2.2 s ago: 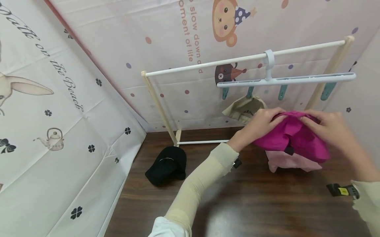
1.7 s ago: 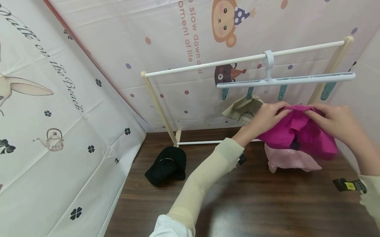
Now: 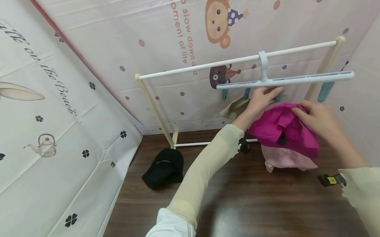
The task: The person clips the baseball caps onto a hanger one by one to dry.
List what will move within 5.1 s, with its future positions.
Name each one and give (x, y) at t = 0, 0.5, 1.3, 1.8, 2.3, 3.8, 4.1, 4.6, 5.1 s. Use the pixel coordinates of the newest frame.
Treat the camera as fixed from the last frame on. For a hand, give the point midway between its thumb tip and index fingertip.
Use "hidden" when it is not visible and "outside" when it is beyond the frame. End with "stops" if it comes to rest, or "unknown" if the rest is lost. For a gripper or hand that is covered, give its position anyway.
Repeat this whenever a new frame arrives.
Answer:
magenta baseball cap: (284, 128) (279, 130) (274, 126) (273, 126) (272, 123) (279, 113) stops
light blue clip hanger: (265, 82) (259, 84) (256, 84) (255, 84) (254, 84) (257, 83) stops
left hand: (286, 86) (280, 88) (276, 89) (274, 89) (273, 90) (257, 138) (250, 150) (234, 154) (225, 158)
right hand: (297, 107) (293, 106) (284, 101) (280, 101) (280, 102) (263, 134) (256, 147) (253, 153) (249, 154)

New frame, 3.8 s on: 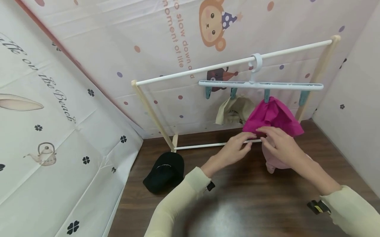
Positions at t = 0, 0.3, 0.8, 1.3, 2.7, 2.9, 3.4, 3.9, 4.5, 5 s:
left hand: (256, 140) (249, 151) (234, 157) (225, 161) (207, 162) (205, 163) (196, 164) (190, 165) (179, 170) (173, 176)
right hand: (261, 136) (255, 148) (252, 155) (248, 156) (227, 156) (224, 158) (216, 164) (208, 165) (198, 167) (192, 170)

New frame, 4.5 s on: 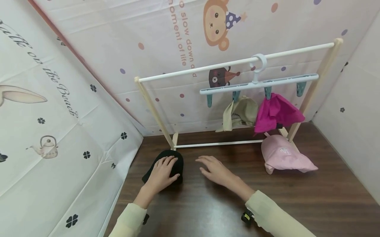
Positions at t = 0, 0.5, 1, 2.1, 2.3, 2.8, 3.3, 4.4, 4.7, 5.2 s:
black baseball cap: (167, 162) (167, 162) (167, 162) (167, 164) (168, 163) (168, 163) (171, 162) (186, 158) (194, 158) (203, 157)
left hand: (179, 168) (172, 174) (166, 175) (161, 177) (161, 178) (161, 176) (159, 170) (173, 152) (181, 151) (188, 151)
right hand: (198, 166) (192, 169) (181, 171) (167, 176) (167, 176) (167, 174) (169, 168) (179, 151) (183, 149) (194, 146)

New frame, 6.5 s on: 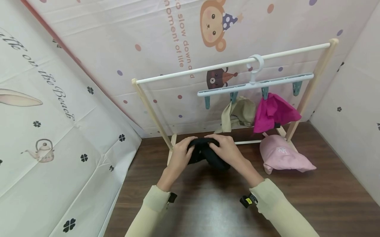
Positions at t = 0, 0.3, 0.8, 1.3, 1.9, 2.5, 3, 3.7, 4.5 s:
black baseball cap: (205, 152) (206, 149) (205, 146) (204, 141) (204, 137) (203, 133) (202, 131) (205, 131) (208, 132)
left hand: (197, 141) (198, 138) (198, 134) (197, 128) (197, 122) (197, 116) (198, 112) (200, 112) (206, 111)
right hand: (208, 140) (209, 139) (210, 135) (209, 129) (209, 123) (208, 117) (209, 114) (212, 112) (217, 112)

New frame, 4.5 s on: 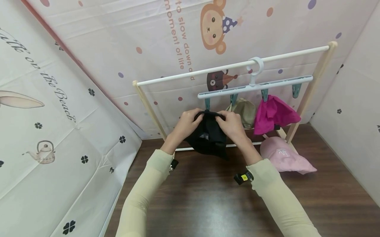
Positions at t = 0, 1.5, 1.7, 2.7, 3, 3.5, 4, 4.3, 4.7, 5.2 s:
left hand: (206, 113) (210, 98) (210, 98) (210, 100) (210, 99) (210, 99) (209, 98) (210, 99) (211, 100) (209, 102)
right hand: (217, 114) (222, 116) (223, 116) (225, 114) (225, 113) (225, 112) (220, 114) (221, 114) (220, 118) (219, 121)

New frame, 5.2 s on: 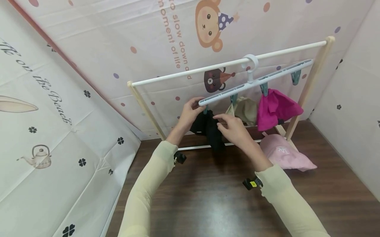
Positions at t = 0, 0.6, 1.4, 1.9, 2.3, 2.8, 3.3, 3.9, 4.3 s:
left hand: (207, 101) (198, 109) (210, 141) (218, 151) (226, 159) (237, 166) (249, 164) (262, 162) (268, 162)
right hand: (217, 120) (215, 134) (222, 147) (227, 151) (234, 152) (248, 154) (265, 157) (281, 162) (289, 165)

